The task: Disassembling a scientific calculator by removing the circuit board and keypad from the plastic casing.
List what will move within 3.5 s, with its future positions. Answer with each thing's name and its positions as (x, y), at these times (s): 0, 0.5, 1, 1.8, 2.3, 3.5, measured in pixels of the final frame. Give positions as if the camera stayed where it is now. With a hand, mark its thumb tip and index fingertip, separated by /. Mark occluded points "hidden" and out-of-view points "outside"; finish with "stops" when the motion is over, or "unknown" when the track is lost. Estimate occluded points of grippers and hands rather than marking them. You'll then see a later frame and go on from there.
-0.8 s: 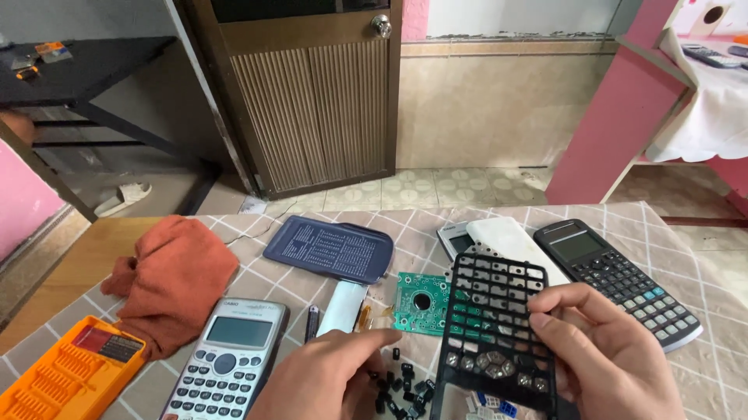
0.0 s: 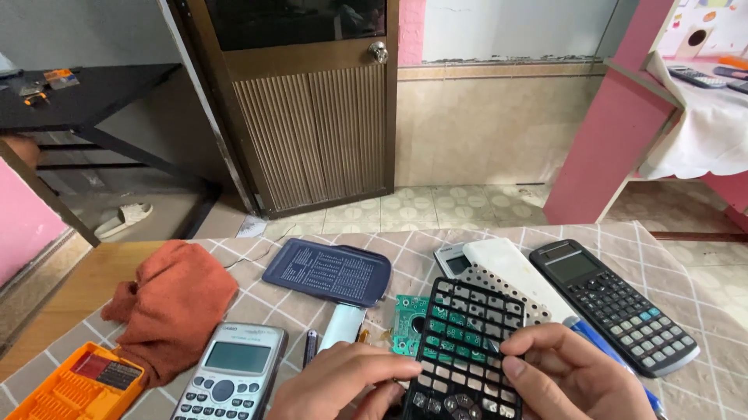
black calculator front casing: (465, 367) (470, 370) (438, 386) (440, 394) (468, 347) outside
left hand: (389, 385)/(422, 368) (399, 405)/(423, 391) (395, 379)/(396, 342) (386, 367)/(395, 337) (396, 384)/(384, 325) (367, 356)/(385, 316)
right hand: (505, 362)/(504, 353) (509, 356)/(506, 353) (499, 382)/(463, 368) outside/(466, 419) (492, 388)/(486, 387) (482, 393)/(488, 386)

